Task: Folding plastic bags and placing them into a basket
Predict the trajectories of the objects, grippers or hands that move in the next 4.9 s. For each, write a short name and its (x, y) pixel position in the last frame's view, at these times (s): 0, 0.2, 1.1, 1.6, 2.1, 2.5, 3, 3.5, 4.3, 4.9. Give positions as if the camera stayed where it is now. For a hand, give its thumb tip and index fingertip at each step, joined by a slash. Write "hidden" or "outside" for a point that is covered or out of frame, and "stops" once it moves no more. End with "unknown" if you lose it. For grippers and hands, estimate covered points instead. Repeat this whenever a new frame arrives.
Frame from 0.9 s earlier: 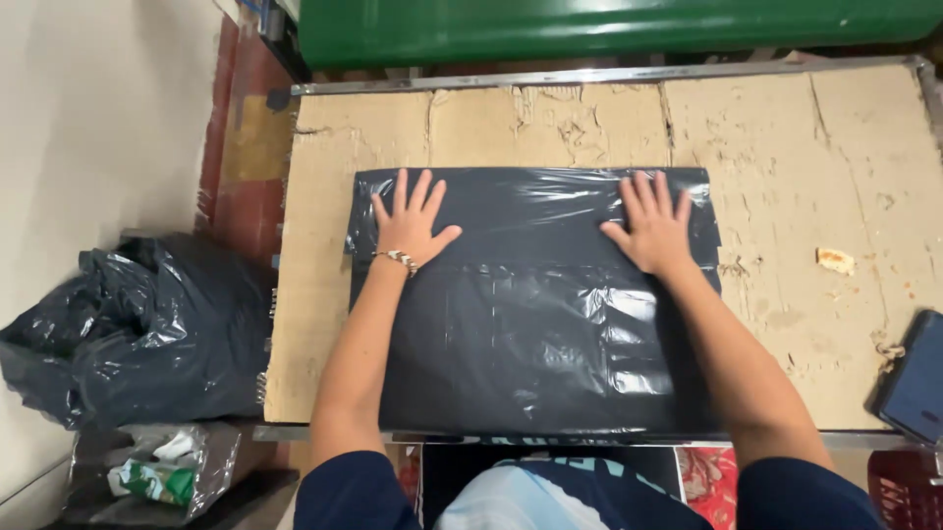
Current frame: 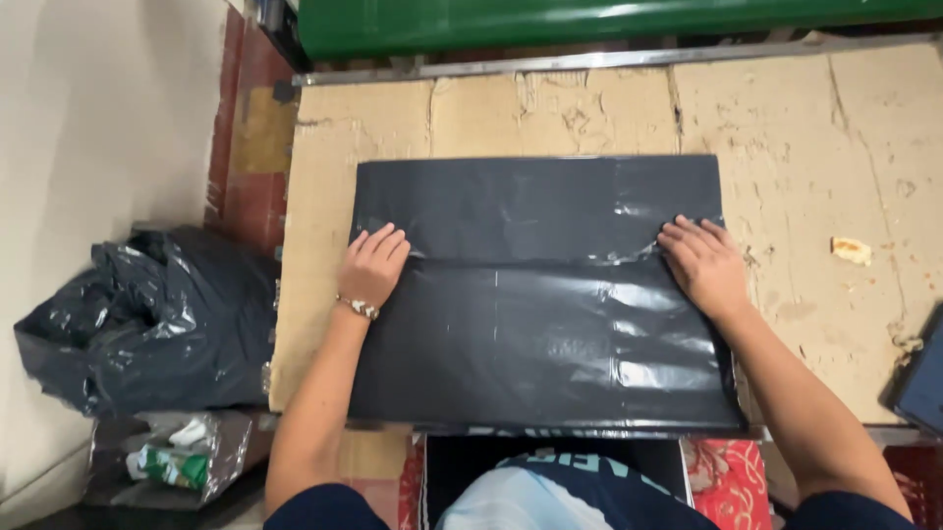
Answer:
black plastic bag: (542, 291) (544, 291) (546, 284) (541, 303) (538, 305) (538, 297) (537, 294) (550, 309) (620, 307) (629, 316)
left hand: (411, 253)/(407, 240) (404, 252)/(400, 251) (382, 166)/(377, 150) (340, 309)/(348, 324) (435, 363)/(439, 339) (489, 316)/(460, 277) (479, 290)/(442, 238) (464, 395)/(452, 390) (529, 297)/(514, 308) (594, 266)/(583, 247)
right hand: (663, 255)/(657, 238) (663, 254)/(662, 246) (685, 160)/(684, 146) (731, 305)/(739, 313) (644, 372)/(647, 344) (584, 327)/(621, 276) (593, 267)/(622, 223) (486, 404)/(491, 355) (616, 380)/(617, 374) (653, 383)/(677, 360)

